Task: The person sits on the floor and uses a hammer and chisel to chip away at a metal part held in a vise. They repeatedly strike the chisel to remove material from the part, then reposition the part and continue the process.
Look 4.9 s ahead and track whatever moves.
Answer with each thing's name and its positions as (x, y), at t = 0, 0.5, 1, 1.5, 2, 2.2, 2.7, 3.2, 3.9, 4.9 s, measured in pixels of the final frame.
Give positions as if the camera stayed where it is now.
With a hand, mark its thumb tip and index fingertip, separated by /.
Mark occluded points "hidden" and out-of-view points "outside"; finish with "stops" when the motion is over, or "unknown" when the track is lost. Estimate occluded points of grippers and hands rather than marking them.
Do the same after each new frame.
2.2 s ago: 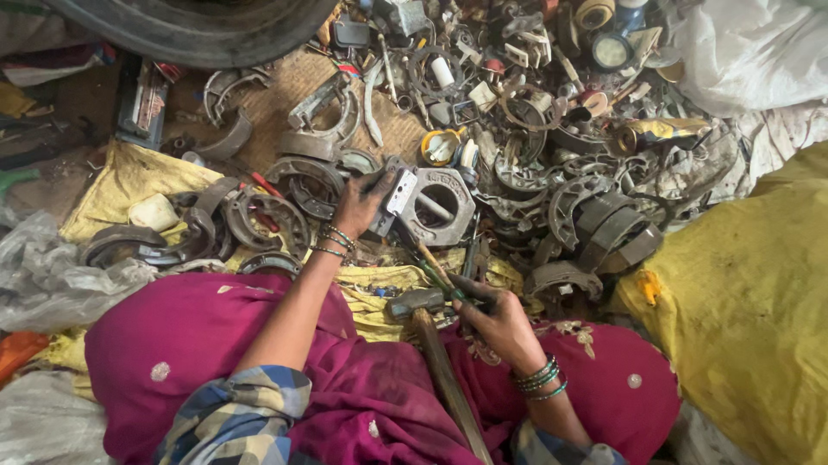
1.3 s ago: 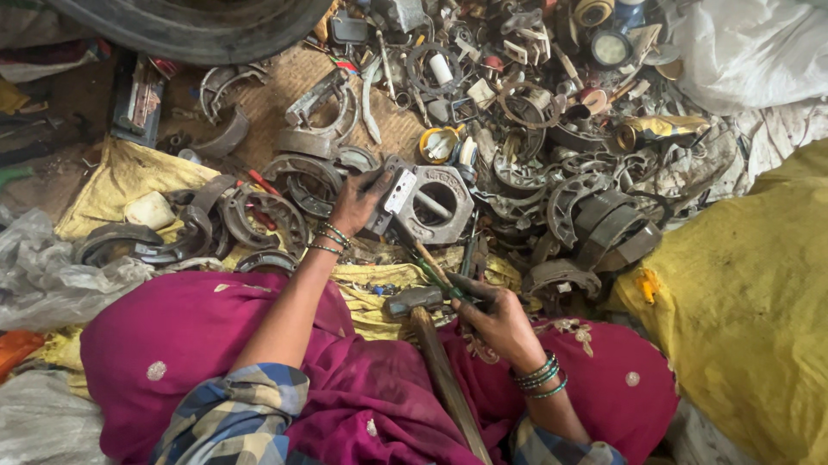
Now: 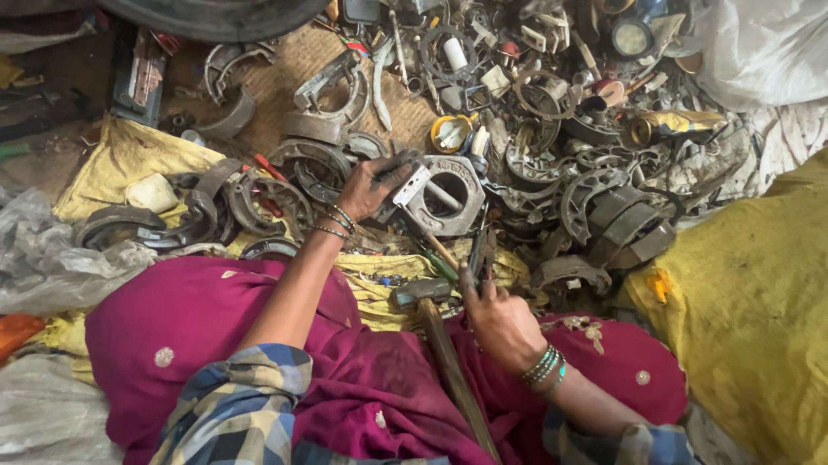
green-handled screwdriver: (461, 271) (470, 277) (473, 271) (471, 280) (475, 274) (469, 280) (475, 269) (476, 268) (473, 272) (481, 258)
right hand: (483, 316)/(470, 264) (500, 295)/(484, 271) (479, 291)/(485, 263) (476, 287)/(485, 286) (479, 278)/(496, 290) (474, 284)/(473, 298) (480, 293)/(489, 264) (498, 277)/(484, 265) (483, 277)/(480, 289) (485, 274)/(511, 263)

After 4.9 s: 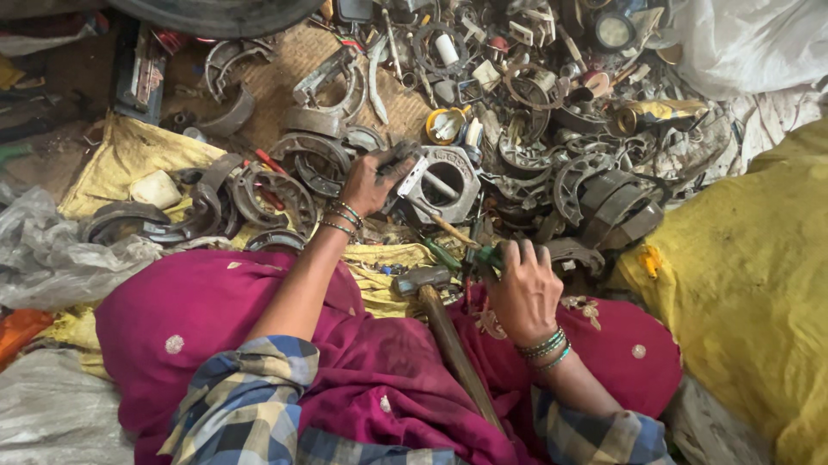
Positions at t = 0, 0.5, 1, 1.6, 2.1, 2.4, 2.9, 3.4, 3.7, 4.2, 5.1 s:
right hand: (480, 262)/(504, 250) (488, 262)/(501, 254) (490, 263)/(506, 260) (486, 259)/(502, 256) (489, 264)/(493, 252) (475, 257)/(484, 255) (472, 256)/(483, 249) (466, 249)/(478, 245) (468, 251)/(476, 248) (460, 242)/(469, 243) (452, 237)/(461, 234)

